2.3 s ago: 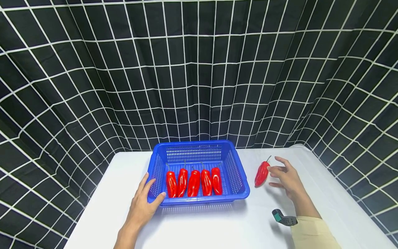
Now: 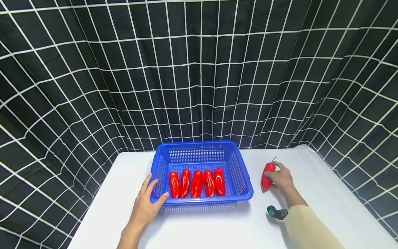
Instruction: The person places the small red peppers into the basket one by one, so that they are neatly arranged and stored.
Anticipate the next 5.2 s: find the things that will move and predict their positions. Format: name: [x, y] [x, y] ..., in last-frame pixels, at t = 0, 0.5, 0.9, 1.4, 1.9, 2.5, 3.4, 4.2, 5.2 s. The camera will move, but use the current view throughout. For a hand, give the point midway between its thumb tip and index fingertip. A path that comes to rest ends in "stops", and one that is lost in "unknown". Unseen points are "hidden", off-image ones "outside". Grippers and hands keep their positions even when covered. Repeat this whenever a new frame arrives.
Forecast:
small red pepper: [268, 176] [271, 175] [274, 178] [275, 180] [265, 177] [254, 175] [243, 175] [239, 177] [229, 182]
right hand: [275, 169] [278, 167] [280, 168] [281, 167] [271, 163] [259, 162] [246, 163] stops

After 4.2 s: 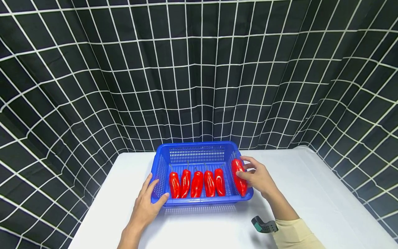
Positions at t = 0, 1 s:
small red pepper: [239, 177] [229, 182]

